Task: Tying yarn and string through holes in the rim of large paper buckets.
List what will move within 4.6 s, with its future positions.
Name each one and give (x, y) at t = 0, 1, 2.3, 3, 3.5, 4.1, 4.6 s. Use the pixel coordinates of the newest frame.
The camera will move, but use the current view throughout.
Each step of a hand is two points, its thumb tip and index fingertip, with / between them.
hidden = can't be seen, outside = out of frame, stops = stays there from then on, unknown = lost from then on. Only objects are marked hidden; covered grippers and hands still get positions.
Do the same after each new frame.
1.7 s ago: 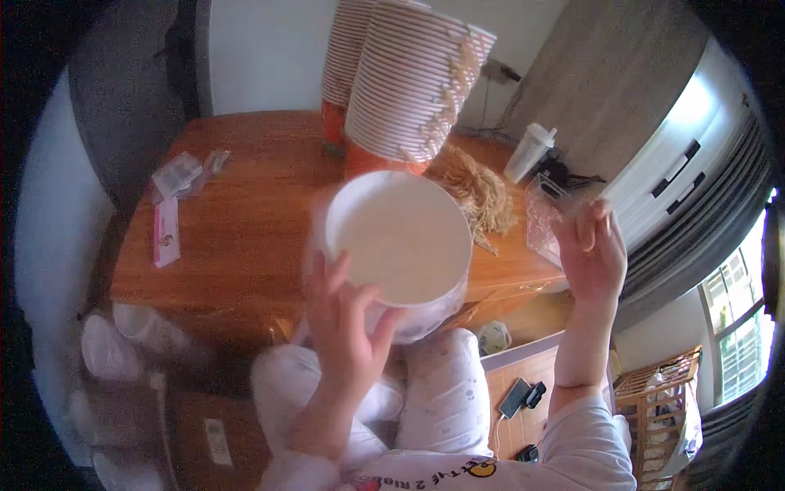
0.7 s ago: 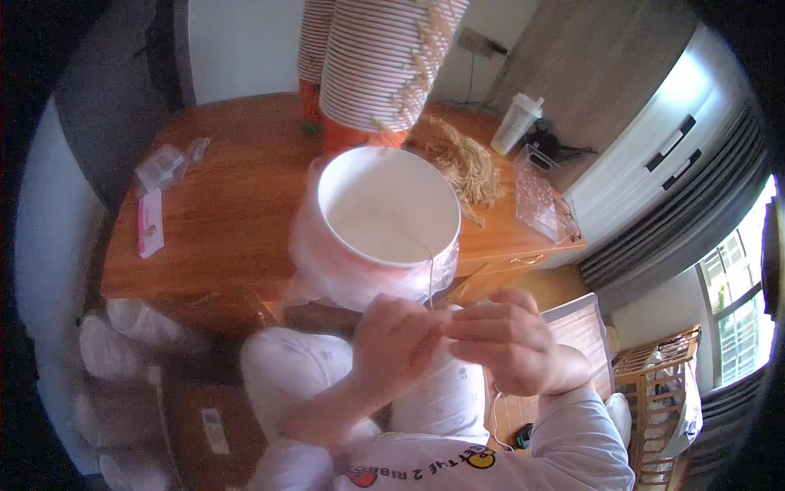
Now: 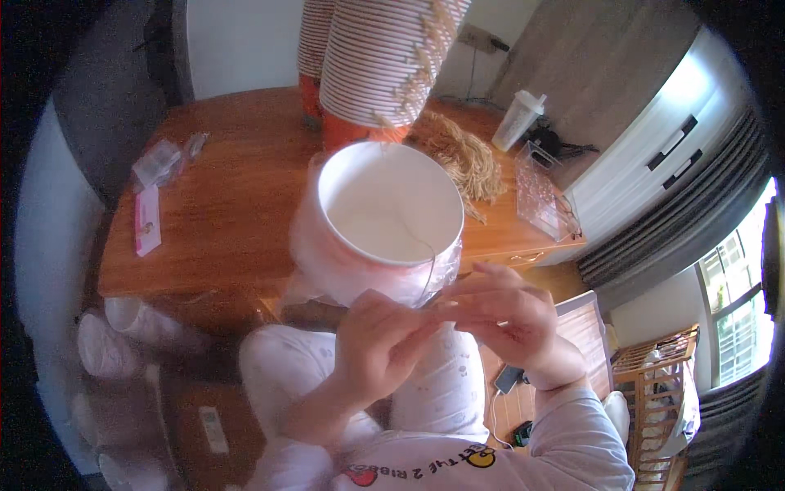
piece of tan twine: (432, 268) (432, 269) (429, 263) (401, 264) (427, 278) (432, 264) (431, 271)
left hand: (426, 326)/(431, 318) (413, 327)/(415, 327) (389, 294)/(387, 297) (398, 287)/(391, 281) (391, 292)/(400, 286) (395, 293)/(388, 284) (403, 288)/(394, 280)
right hand: (456, 333)/(454, 305) (434, 323)/(429, 300) (438, 295)/(440, 269) (412, 289)/(399, 254) (413, 350)/(409, 333) (417, 297)/(419, 273) (417, 309)/(419, 296)

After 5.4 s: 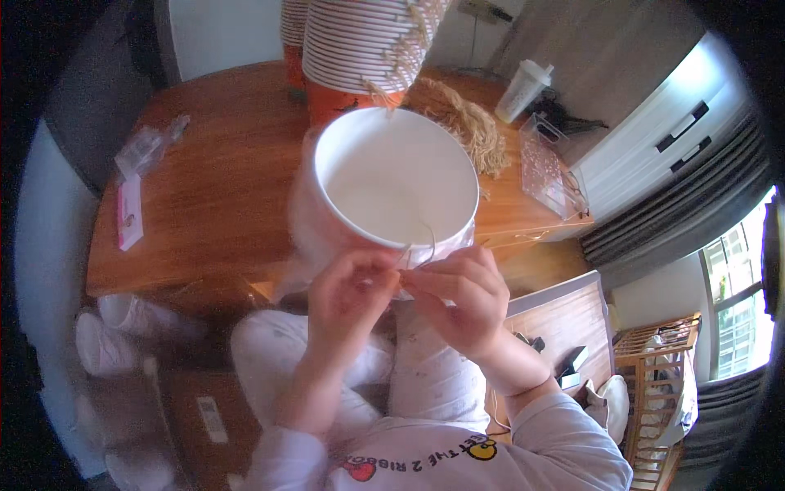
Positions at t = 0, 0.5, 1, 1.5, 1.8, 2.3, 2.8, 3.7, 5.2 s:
white paper bucket: (396, 183) (396, 183) (389, 186) (382, 189) (381, 189) (382, 190) (383, 190) (387, 190) (390, 193)
piece of tan twine: (423, 255) (413, 256) (403, 255) (393, 259) (393, 255) (393, 260) (396, 257) (401, 256) (412, 263)
left hand: (393, 279)/(387, 259) (392, 280)/(397, 258) (381, 275)/(375, 259) (374, 283)/(368, 274) (370, 283)/(366, 274) (375, 282)/(370, 268) (380, 288)/(374, 274) (383, 281)/(377, 274) (389, 281)/(402, 258)
right hand: (413, 294)/(414, 277) (406, 294)/(406, 278) (406, 282)/(407, 263) (399, 278)/(394, 260) (393, 281)/(392, 260) (398, 276)/(407, 261) (399, 276)/(424, 269) (404, 275)/(406, 257) (408, 289)/(446, 276)

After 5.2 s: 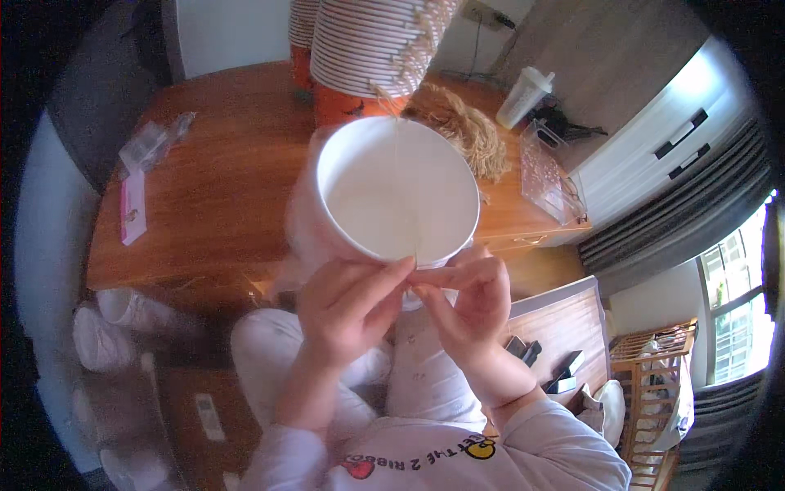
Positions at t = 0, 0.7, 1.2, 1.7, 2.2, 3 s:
piece of tan twine: (416, 263) (439, 267) (437, 271) (427, 265) (444, 267) (464, 213)
left hand: (393, 280)/(406, 257) (407, 282)/(418, 271) (405, 269)/(413, 266) (396, 286)/(414, 284) (396, 285)/(410, 282) (380, 283)/(386, 277)
right hand: (410, 288)/(448, 276) (418, 299)/(437, 290) (422, 308)/(440, 298) (416, 304)/(446, 273) (447, 305)/(472, 288) (467, 215)/(468, 195)

